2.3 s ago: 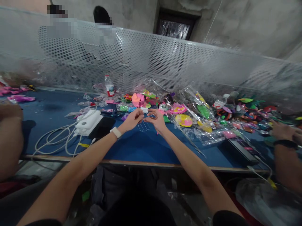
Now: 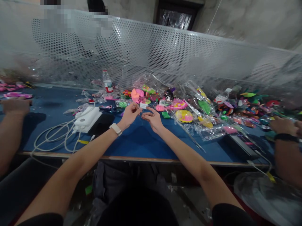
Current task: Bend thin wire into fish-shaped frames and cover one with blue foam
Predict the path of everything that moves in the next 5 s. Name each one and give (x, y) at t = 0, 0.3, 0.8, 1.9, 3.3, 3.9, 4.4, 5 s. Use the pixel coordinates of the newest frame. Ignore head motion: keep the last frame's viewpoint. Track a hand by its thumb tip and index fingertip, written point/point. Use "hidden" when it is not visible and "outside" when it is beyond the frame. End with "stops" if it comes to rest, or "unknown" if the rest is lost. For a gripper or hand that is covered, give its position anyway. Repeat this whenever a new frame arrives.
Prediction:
left hand: (143, 109)/(138, 110) (142, 107)/(137, 109) (143, 107)/(136, 109) (146, 113)/(139, 110) (144, 113)/(138, 98) (144, 114)/(140, 102) (144, 114)/(141, 104) (145, 116)/(142, 107)
right hand: (143, 116)/(145, 107) (141, 116)/(145, 107) (141, 115)/(147, 105) (143, 114)/(149, 102) (144, 111)/(146, 112) (145, 111)/(146, 111) (146, 110)/(147, 110) (147, 109)/(148, 110)

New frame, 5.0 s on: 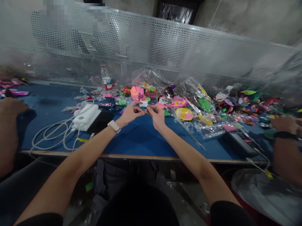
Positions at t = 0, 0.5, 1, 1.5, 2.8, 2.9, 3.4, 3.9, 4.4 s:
thin wire fish-shaped frame: (143, 109) (139, 110) (137, 110) (138, 110) (143, 120) (143, 120) (146, 119) stops
left hand: (145, 114)/(142, 104) (137, 98)/(135, 100) (134, 98)/(133, 100) (134, 96)/(133, 100) (144, 109)/(147, 106) stops
right hand: (147, 107)/(148, 107) (143, 111)/(144, 111) (142, 112)/(143, 112) (141, 112)/(143, 112) (147, 106)/(147, 110) (147, 106)/(148, 109) (146, 107)/(147, 110) (147, 105)/(147, 108) (148, 105)/(149, 107)

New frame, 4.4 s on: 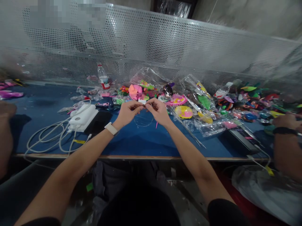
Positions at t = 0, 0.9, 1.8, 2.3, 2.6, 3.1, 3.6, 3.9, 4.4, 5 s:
right hand: (145, 104)/(147, 106) (145, 105)/(148, 100) (144, 108)/(147, 96) (145, 109)/(148, 95) (145, 110)/(147, 100) (144, 110)/(148, 103) (145, 106)/(147, 102) (145, 104)/(148, 101) (146, 106)/(146, 104) (147, 107)/(142, 107)

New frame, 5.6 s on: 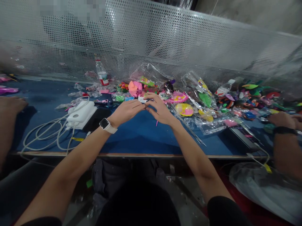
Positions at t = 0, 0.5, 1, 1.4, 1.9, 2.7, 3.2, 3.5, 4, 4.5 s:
thin wire fish-shaped frame: (143, 111) (144, 111) (144, 110) (144, 105) (144, 115) (147, 117) (148, 117) (147, 112) (147, 113) (146, 120)
left hand: (143, 109)/(145, 110) (144, 111)/(145, 112) (143, 108)/(142, 97) (134, 96)/(132, 96) (142, 103)/(140, 104) (143, 102)/(141, 99) (143, 105)/(142, 106) (144, 107)/(143, 104) (143, 111)/(141, 110) (143, 111)/(140, 111)
right hand: (146, 108)/(143, 108) (146, 108)/(146, 110) (147, 103)/(148, 106) (157, 95)/(156, 99) (143, 105)/(144, 105) (143, 105)/(143, 107) (145, 104)/(144, 107) (146, 106)/(144, 106) (144, 109)/(142, 110) (142, 109)/(141, 114)

